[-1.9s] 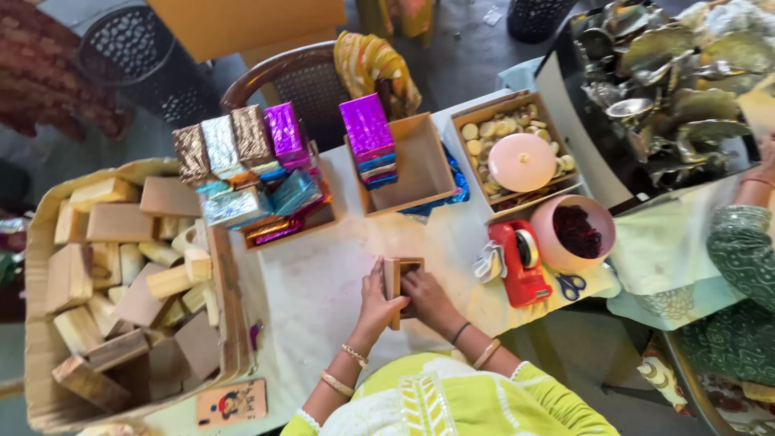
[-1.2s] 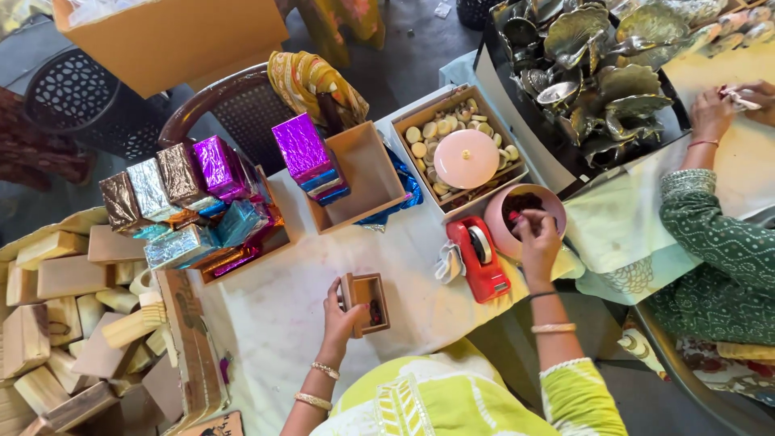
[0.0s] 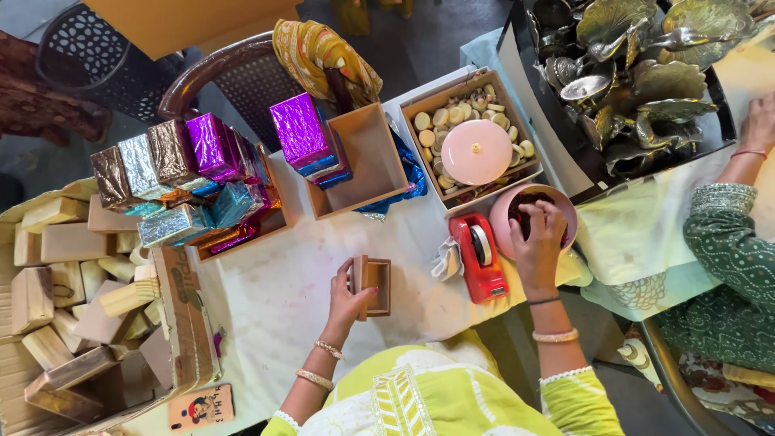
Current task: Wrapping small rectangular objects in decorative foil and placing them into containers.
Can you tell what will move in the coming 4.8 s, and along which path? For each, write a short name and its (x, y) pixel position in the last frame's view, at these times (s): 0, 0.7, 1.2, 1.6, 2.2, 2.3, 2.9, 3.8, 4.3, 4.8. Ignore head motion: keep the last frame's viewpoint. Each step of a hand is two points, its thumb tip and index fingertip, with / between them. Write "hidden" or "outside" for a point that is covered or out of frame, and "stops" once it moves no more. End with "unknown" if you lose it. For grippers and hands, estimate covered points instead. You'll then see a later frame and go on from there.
small wooden box with hinged lid: (372, 287) (379, 284) (373, 287) (373, 287) (373, 286) (371, 288) (372, 283) (367, 268) (363, 262) (363, 262)
white wiping cloth: (446, 259) (385, 275) (382, 283) (360, 267) (373, 258) (368, 269) (385, 274) (441, 265) stops
left hand: (374, 290)/(352, 259) (373, 282)/(355, 259) (357, 281)/(354, 267) (354, 278)/(349, 262) (359, 279)/(353, 264) (356, 279)/(352, 266) (354, 276)/(351, 266) (346, 266)/(343, 248) (335, 263)/(327, 248) (447, 237)/(450, 233)
right hand: (509, 223)/(518, 211) (392, 269)/(385, 261) (390, 293)/(383, 283) (365, 274)/(359, 258) (370, 283)/(363, 267) (370, 302)/(362, 290) (382, 298)/(374, 286) (423, 296)/(421, 273) (449, 287)/(453, 281) (509, 182)/(519, 180)

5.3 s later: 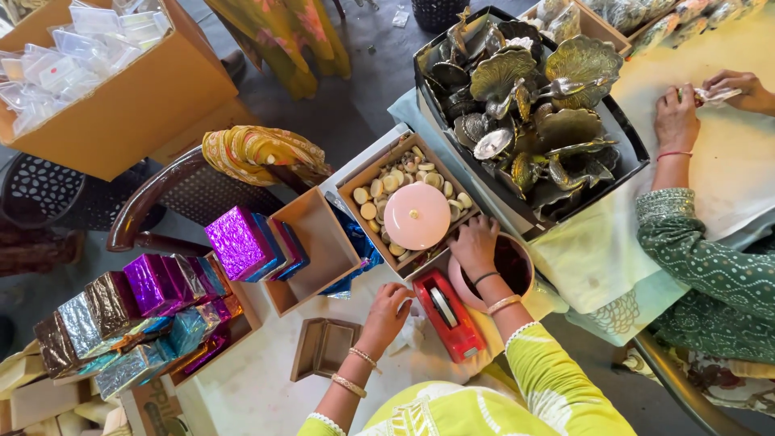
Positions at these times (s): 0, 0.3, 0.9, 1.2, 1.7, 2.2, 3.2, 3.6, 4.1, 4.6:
small wooden box with hinged lid: (325, 349) (325, 349) (325, 349) (325, 349) (325, 352) (319, 356) (333, 383) (318, 370) (321, 361) (324, 358)
white wiping cloth: (409, 332) (409, 332) (409, 332) (409, 332) (409, 332) (401, 352) (348, 327) (342, 357) (401, 319) (424, 305)
yellow and pink drawstring pouch: hidden hidden (467, 228) (440, 292) (360, 335) (361, 345) stops
left hand: (409, 304)/(412, 296) (410, 314)/(415, 306) (379, 350)/(382, 344) (382, 368)/(372, 342) (356, 374)/(352, 357) (304, 372)/(282, 361) (300, 387)/(294, 388) (284, 382)/(275, 384) (282, 374)/(276, 369) (346, 382)/(347, 374)
right hand: (448, 238)/(461, 234) (443, 239)/(455, 239) (478, 233)/(480, 234) (475, 297)/(470, 301) (392, 313)/(387, 308) (408, 361)/(404, 348) (354, 328)/(351, 329) (353, 379)/(338, 370) (390, 344)/(379, 327) (505, 283)/(506, 276)

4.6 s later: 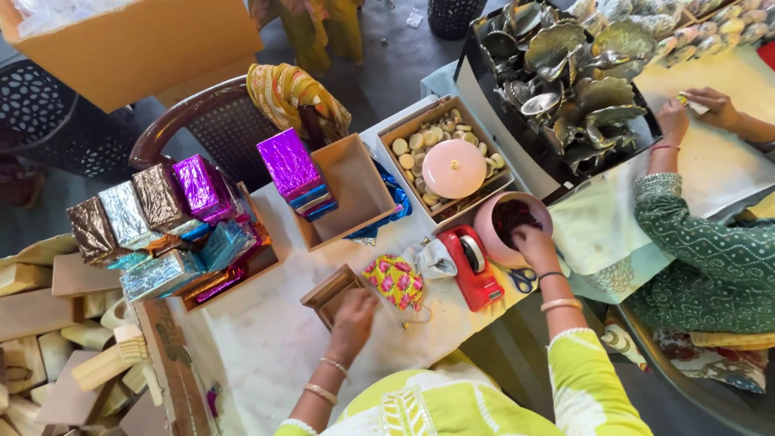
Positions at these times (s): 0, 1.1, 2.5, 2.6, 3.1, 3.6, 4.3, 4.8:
yellow and pink drawstring pouch: (395, 281) (406, 258) (406, 270) (405, 274) (407, 265) (407, 266) (413, 257) (410, 252)
dark red thread piece: hidden (513, 225) (534, 196) (539, 194) (444, 268) (429, 288) (429, 236) hidden
left hand: (372, 309)/(374, 302) (403, 274)/(406, 265) (410, 286)/(403, 278) (407, 286)/(403, 276) (417, 284)/(412, 281) (408, 278)/(406, 279) (422, 280)/(417, 258) (419, 276)/(413, 253)
right hand: (514, 235)/(515, 230) (513, 226)/(517, 227) (569, 173)/(563, 174) (578, 169)/(568, 171) (440, 255)/(441, 261) (420, 273)/(420, 268) (436, 242)/(431, 235) (423, 264)/(419, 257)

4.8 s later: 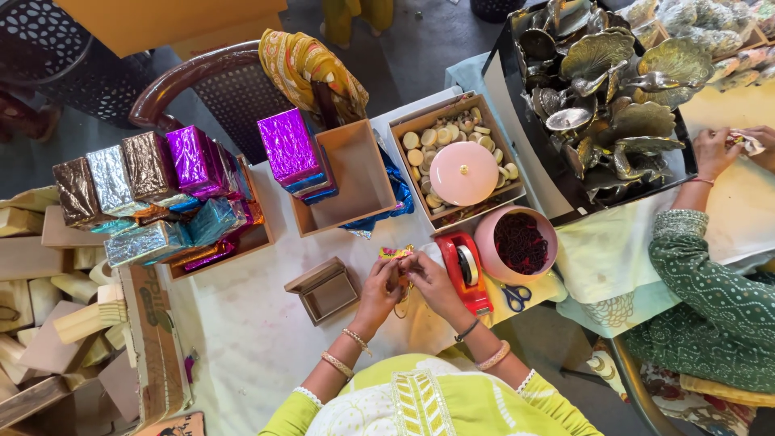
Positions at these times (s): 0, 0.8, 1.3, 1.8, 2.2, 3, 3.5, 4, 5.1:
yellow and pink drawstring pouch: (397, 258) (410, 256) (369, 290) (336, 308) (333, 302) (317, 290) stops
left hand: (402, 286)/(399, 261) (399, 300)/(396, 273) (356, 303)/(356, 298) (337, 318)/(340, 307) (318, 321)/(323, 320) (317, 302)/(311, 290) (299, 305)/(298, 297) (307, 313)/(309, 296) (312, 305)/(316, 291)
right hand: (408, 273)/(405, 266) (419, 269)/(415, 256) (376, 296)/(379, 284) (334, 332)/(324, 307) (340, 310)/(338, 292) (324, 295)/(322, 281) (324, 296)/(326, 276) (340, 294)/(339, 271) (333, 292)/(321, 282)

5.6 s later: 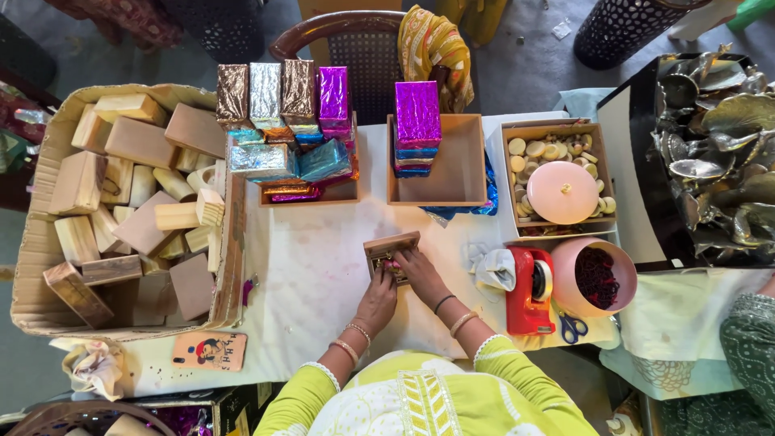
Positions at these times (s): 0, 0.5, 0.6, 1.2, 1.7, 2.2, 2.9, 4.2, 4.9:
left hand: (391, 293)/(391, 276) (393, 296)/(393, 278) (395, 296)/(394, 274) (395, 301)/(396, 275) (385, 301)/(390, 276) (384, 267)/(377, 235) (390, 277)/(403, 255) (390, 286)/(401, 252) (375, 285)/(377, 253)
right hand: (405, 269)/(394, 253) (395, 275)/(385, 261) (394, 273)/(384, 263) (405, 277)/(396, 259) (395, 295)/(395, 262) (397, 297)/(397, 263) (395, 291)/(398, 268) (418, 280)/(426, 269) (428, 280)/(429, 276)

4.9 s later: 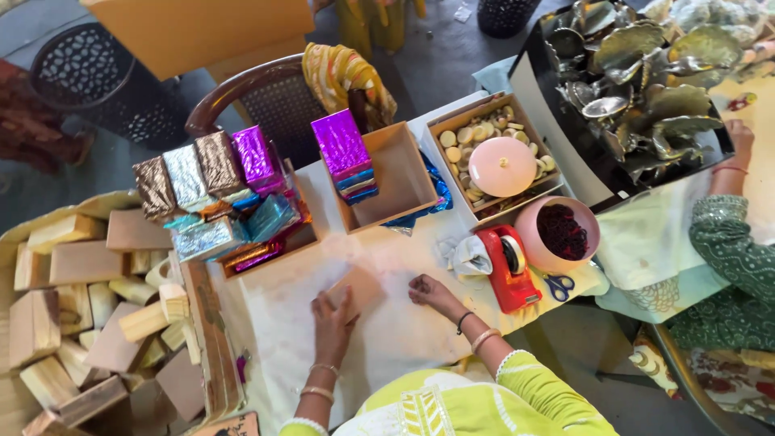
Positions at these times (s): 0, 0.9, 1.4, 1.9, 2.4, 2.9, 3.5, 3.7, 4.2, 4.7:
blue foil sheet: (437, 196) (437, 196) (438, 193) (438, 230) (436, 244) (415, 289) (416, 313) (426, 296) (420, 282) (421, 270)
left hand: (358, 317)/(349, 286) (385, 219)/(388, 212) (394, 212)/(392, 211) (395, 215)/(393, 215) (424, 257)/(414, 244) (405, 285)/(411, 274) (392, 305)/(401, 296) (382, 294)/(382, 278) (369, 297)/(369, 298) (360, 281)/(365, 278)
right hand: (409, 292)/(410, 287) (424, 230)/(420, 230) (414, 215)/(416, 221) (440, 254)/(449, 258) (437, 283)/(440, 277) (439, 263)/(450, 236) (425, 274)/(427, 268) (436, 264)/(441, 258) (451, 246)/(450, 243) (456, 233)/(449, 239)

